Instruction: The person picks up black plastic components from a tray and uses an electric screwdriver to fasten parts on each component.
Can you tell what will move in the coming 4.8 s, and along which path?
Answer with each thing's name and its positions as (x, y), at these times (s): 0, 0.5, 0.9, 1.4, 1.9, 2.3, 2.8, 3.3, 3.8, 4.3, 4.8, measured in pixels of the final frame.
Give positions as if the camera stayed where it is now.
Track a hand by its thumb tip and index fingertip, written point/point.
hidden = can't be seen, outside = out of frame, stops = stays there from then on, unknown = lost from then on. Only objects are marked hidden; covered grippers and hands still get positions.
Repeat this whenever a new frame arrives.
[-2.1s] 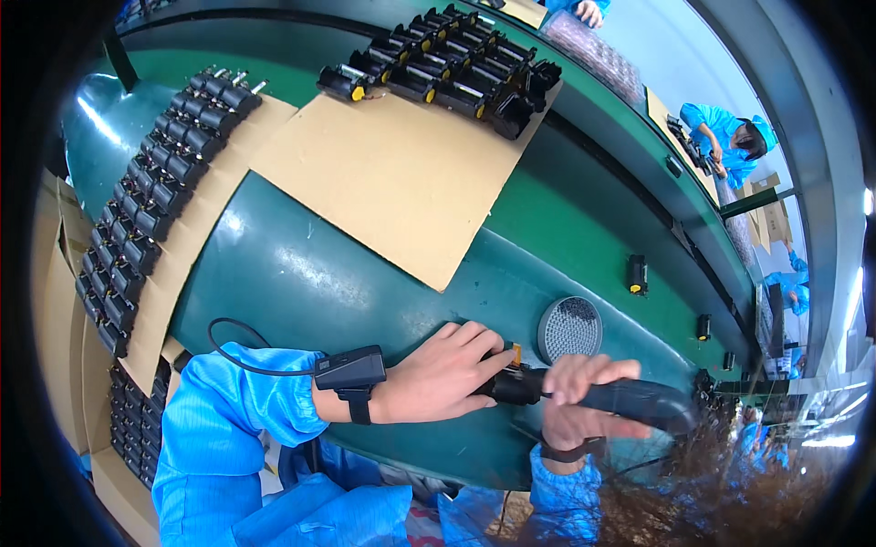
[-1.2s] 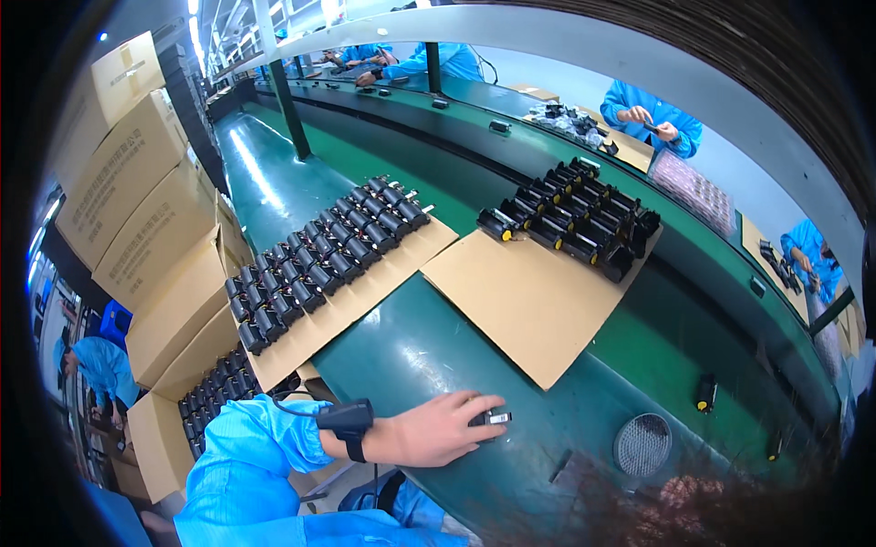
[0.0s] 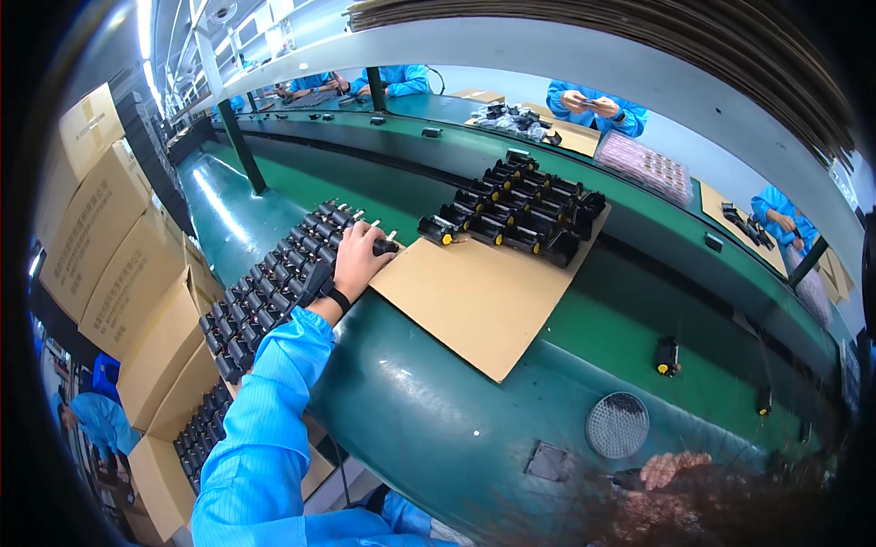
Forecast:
black electric screwdriver: (671, 481) (690, 482) (695, 483) (690, 494) (699, 442) (680, 417) (675, 419) (658, 480) (649, 473) (641, 476) (653, 464)
black plastic component with yellow gear: (667, 356) (667, 356) (655, 361) (575, 454) (560, 459) stops
left hand: (390, 251)/(381, 232) (532, 279)/(541, 263) (634, 350)/(661, 352) (546, 475)/(579, 432) (540, 484)/(571, 443) (538, 486)/(566, 449) stops
right hand: (716, 496)/(686, 463) (719, 504)/(685, 463) (716, 511)/(683, 463) (719, 525)/(689, 475) (721, 476)/(694, 414) (698, 439)/(670, 393) (682, 442)/(660, 395) (693, 520)/(658, 459) (672, 517)/(640, 452) (649, 520)/(624, 454) (678, 506)/(645, 442)

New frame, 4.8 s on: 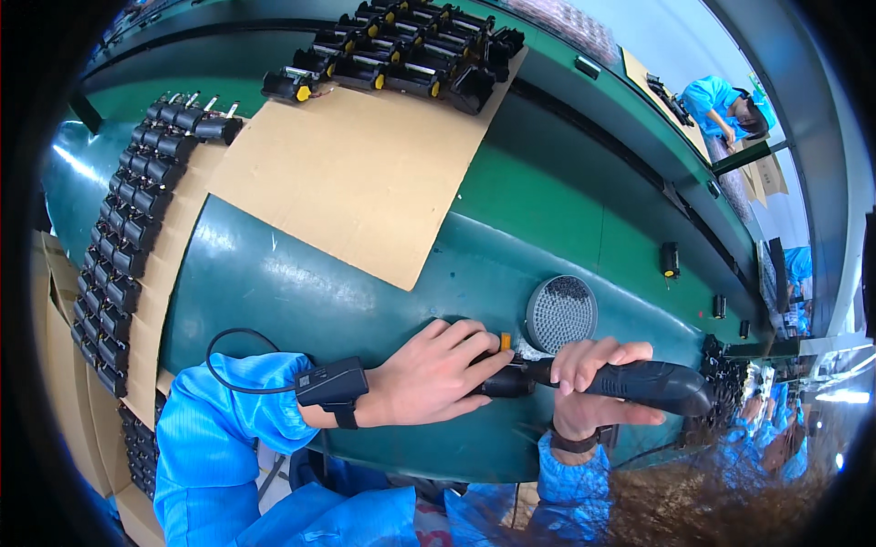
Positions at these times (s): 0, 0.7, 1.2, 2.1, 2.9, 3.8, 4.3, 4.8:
black electric screwdriver: (630, 382) (653, 330) (647, 327) (663, 349) (606, 407) (600, 398) (667, 385) (661, 386)
black plastic component with yellow gear: (504, 377) (507, 378) (505, 376) (505, 378) (505, 379) (499, 377) (500, 373) (371, 350)
left hand: (482, 398)/(506, 352) (484, 398)/(507, 351) (484, 398)/(508, 351) (486, 397)/(505, 348) (485, 400)/(504, 348) (487, 396)/(506, 341) (474, 388)/(490, 340) (354, 383)/(401, 357)
right hand: (664, 430)/(617, 354) (692, 363)/(647, 301) (689, 360)/(642, 300) (705, 389)/(667, 320) (629, 475)/(584, 380) (621, 462)/(564, 374) (706, 418)/(674, 367) (699, 409)/(667, 368)

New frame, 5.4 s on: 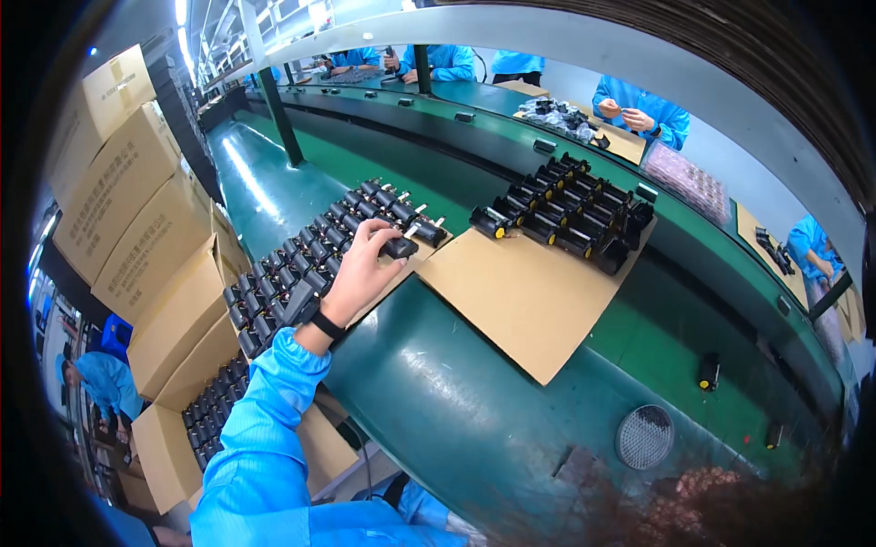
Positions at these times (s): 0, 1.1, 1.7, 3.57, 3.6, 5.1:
black electric screwdriver: hidden (709, 503) (714, 500) (703, 438) (703, 439) (672, 489)
black plastic component with yellow gear: (397, 246) (415, 247) stops
black plastic component with yellow gear: (709, 371) (709, 371) (682, 369) (590, 469) stops
left hand: (402, 261)/(397, 233) (526, 303)/(534, 267) (666, 356)/(690, 359) (556, 492)/(591, 459) stops
right hand: (736, 510)/(718, 478) (731, 531)/(711, 486) (731, 530)/(711, 482) (721, 462)/(689, 422) (720, 462)/(688, 422) (672, 536)/(653, 468)

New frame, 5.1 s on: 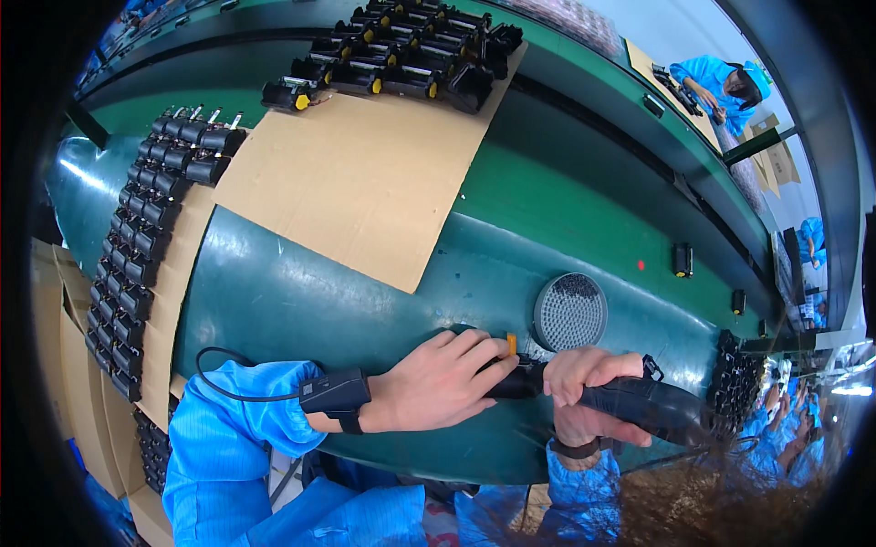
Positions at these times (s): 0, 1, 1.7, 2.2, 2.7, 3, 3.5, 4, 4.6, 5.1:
black electric screwdriver: (632, 399) (656, 316) (661, 327) (621, 402) (613, 402) (606, 395) (673, 392) (668, 404) (662, 396) (682, 415)
black plastic component with yellow gear: (513, 379) (510, 378) (509, 381) (510, 381) (503, 381) (500, 381) (511, 387) (366, 338) (179, 237) (200, 195)
left hand: (488, 402)/(510, 358) (486, 401)/(512, 351) (488, 401)/(509, 348) (490, 398)/(508, 345) (491, 400)/(510, 345) (489, 399)/(508, 345) (490, 403)/(511, 348) (355, 376)/(394, 341) (195, 242)/(172, 205) (215, 194)/(193, 157)
right hand: (649, 459)/(599, 374) (696, 350)/(643, 283) (699, 368)/(656, 295) (657, 459)/(607, 375) (634, 459)/(581, 372) (621, 459)/(568, 374) (711, 432)/(677, 369) (701, 439)/(666, 376) (696, 431)/(666, 375) (707, 450)/(682, 389)

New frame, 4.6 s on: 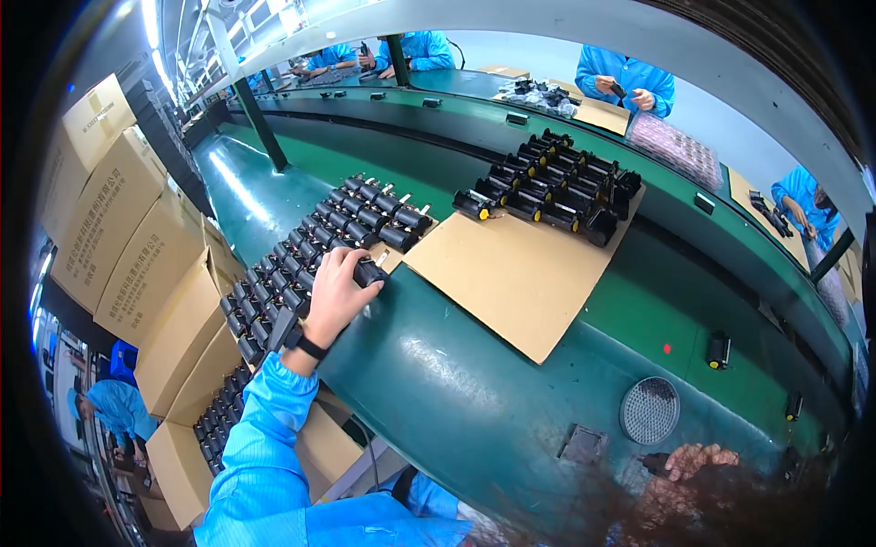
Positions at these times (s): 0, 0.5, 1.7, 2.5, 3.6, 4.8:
black electric screwdriver: (705, 473) (718, 490) (721, 502) (724, 437) (711, 457) (669, 467)
black plastic component with yellow gear: (368, 273) (389, 252) stops
black plastic component with yellow gear: (717, 350) (717, 350) (675, 369) (588, 445) stops
left hand: (375, 283)/(365, 249) (399, 257)/(390, 223) (651, 388)/(671, 348) (555, 465)/(595, 430) (554, 465)/(592, 432) (557, 465)/(590, 436)
right hand: (729, 505)/(712, 457) (735, 523)/(723, 469) (722, 531)/(707, 477) (745, 468)/(721, 406) (733, 500)/(711, 436) (668, 511)/(648, 447)

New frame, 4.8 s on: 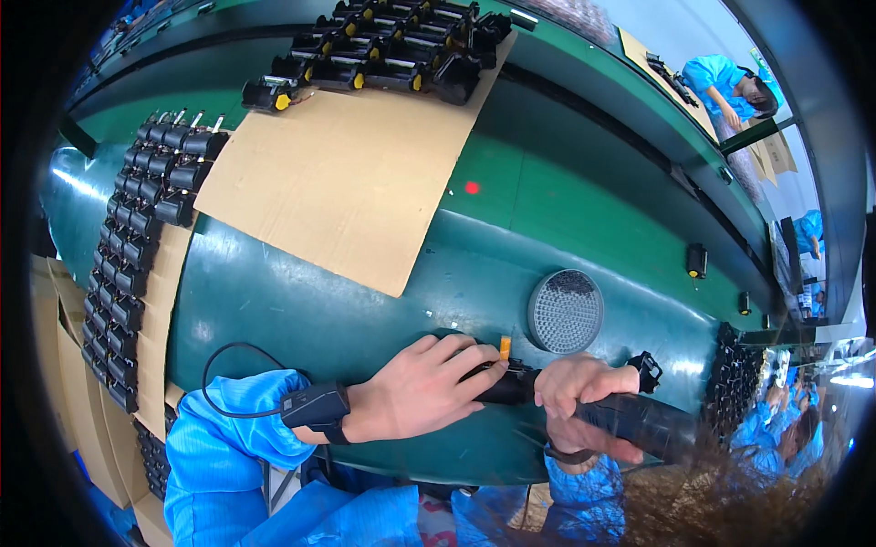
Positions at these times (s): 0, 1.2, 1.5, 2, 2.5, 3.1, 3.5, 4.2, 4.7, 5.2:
black electric screwdriver: (624, 416) (648, 363) (648, 364) (648, 365) (648, 383) (648, 410) (621, 425) (608, 426) (665, 399) (668, 395)
black plastic component with yellow gear: (504, 383) (504, 384) (504, 384) (504, 384) (504, 384) (505, 386) (507, 385) (500, 385) (500, 385) (315, 337)
right hand: (634, 471)/(589, 391) (678, 409)/(629, 334) (667, 417)/(623, 336) (668, 418)/(624, 337) unknown

